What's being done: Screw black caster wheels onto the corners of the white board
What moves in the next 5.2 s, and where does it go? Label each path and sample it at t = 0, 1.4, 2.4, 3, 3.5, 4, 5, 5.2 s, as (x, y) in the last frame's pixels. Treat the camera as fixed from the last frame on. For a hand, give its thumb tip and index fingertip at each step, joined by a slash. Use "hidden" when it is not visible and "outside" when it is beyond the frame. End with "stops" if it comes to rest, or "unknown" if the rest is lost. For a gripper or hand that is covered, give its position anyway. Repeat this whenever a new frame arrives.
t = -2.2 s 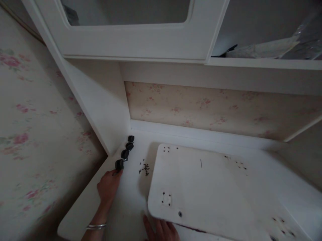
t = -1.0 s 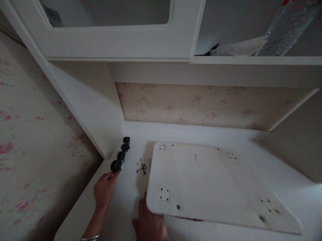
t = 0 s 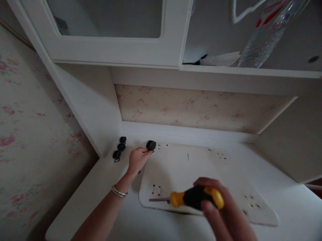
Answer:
black caster wheel: (151, 146) (157, 140) (156, 140) (152, 140) stops
yellow and black screwdriver: (194, 198) (174, 130) (173, 130) (185, 133) (183, 140) (187, 144) (180, 152) (179, 152)
left hand: (151, 151)/(151, 152) (156, 147)/(158, 148) (156, 148)/(158, 149) (133, 152)/(133, 154) (132, 161)/(133, 165) (133, 161)/(135, 163) (147, 159)/(149, 159) (148, 159)/(150, 159)
right hand: (209, 186)/(202, 174) (176, 122)/(176, 125) (176, 123)/(175, 125) (190, 127)/(188, 128) (189, 134)/(187, 135) (194, 139)/(191, 139) (190, 153)/(187, 146) (189, 154)/(186, 146)

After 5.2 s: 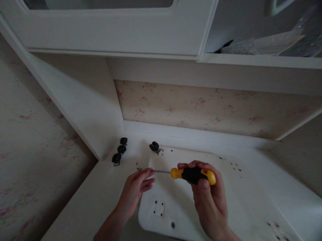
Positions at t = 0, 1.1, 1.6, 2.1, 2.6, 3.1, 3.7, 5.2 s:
black caster wheel: (154, 147) (154, 147) (154, 147) (156, 147) (162, 147) (162, 147) stops
yellow and black screwdriver: (190, 175) (195, 198) (216, 185) (222, 170) (197, 146) (188, 141) (185, 141) (175, 133)
small black screw: (151, 171) (157, 168) (168, 158) (176, 153) (171, 152) (168, 149) hidden hidden
left hand: (150, 171)/(152, 170) (156, 171)/(157, 167) (154, 165)/(157, 160) (160, 158)/(162, 153) (165, 159)/(163, 157) stops
right hand: (205, 180)/(200, 168) (201, 214)/(212, 203) (227, 189)/(236, 188) (233, 168)/(241, 169) (199, 139)/(204, 140) (189, 135)/(194, 135) (184, 135)/(189, 134) (170, 126)/(175, 127)

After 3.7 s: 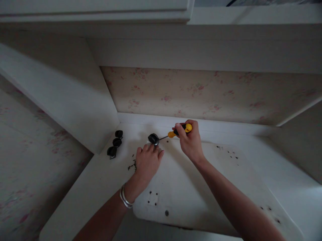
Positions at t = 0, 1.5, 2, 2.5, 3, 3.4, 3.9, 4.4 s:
yellow and black screwdriver: (178, 131) (167, 123) (164, 123) stops
right hand: (177, 124)/(182, 124) (161, 116)/(167, 116) (157, 114)/(162, 115) (160, 113)/(164, 113) (162, 118)/(161, 111) (160, 118)/(158, 109) (159, 116)/(159, 109) (158, 116)/(158, 108)

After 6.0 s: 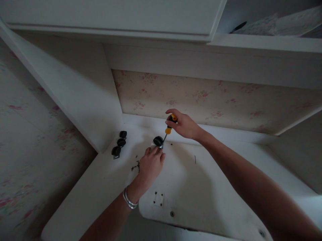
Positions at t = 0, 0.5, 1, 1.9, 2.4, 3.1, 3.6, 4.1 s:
yellow and black screwdriver: (170, 125) (169, 125) (169, 124) (171, 125) (179, 125) (212, 166) (226, 184) (222, 184)
left hand: (163, 154)/(163, 152) (164, 155)/(163, 152) (164, 155)/(163, 152) (164, 155)/(164, 154) (139, 158)/(142, 157) (132, 159)/(134, 160) (137, 156)/(138, 158) (128, 166)/(133, 166)
right hand: (166, 121)/(165, 114) (165, 122)/(165, 114) (165, 122)/(166, 115) (165, 121)/(171, 114) (178, 118)/(180, 114) (221, 166)/(222, 160) (238, 186)/(238, 179) (233, 185)/(232, 179)

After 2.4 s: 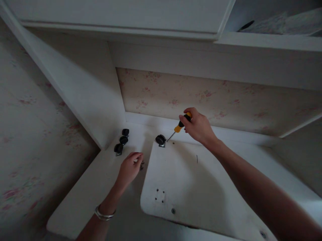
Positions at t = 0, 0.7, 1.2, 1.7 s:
yellow and black screwdriver: (182, 123) (215, 165) (228, 183) (224, 183)
left hand: (141, 155)/(144, 155) (134, 156)/(136, 157) (139, 153)/(140, 156) (130, 163)/(135, 163)
right hand: (181, 116)/(183, 113) (224, 165)/(224, 160) (240, 185)/(240, 179) (235, 184)/(234, 179)

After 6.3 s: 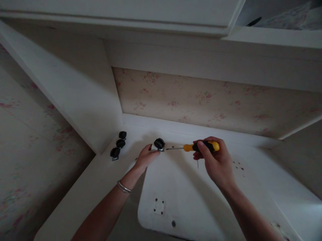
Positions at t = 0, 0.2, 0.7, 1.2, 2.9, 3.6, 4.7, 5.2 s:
yellow and black screwdriver: (199, 147) (195, 145) (190, 141) (187, 139) (166, 129) (166, 130) (168, 130) (169, 133)
left hand: (160, 153)/(158, 148) (161, 152)/(160, 148) (160, 152)/(159, 146) (160, 152)/(159, 146) (158, 146)/(157, 144) (161, 148)/(158, 145) (159, 146)/(157, 145) (161, 152)/(159, 146)
right hand: (199, 143)/(204, 140) (194, 140)/(200, 138) (189, 137)/(194, 136) (184, 134)/(190, 133) (163, 123)/(158, 116) (161, 125)/(160, 115) (163, 126)/(162, 119) (162, 130)/(161, 124)

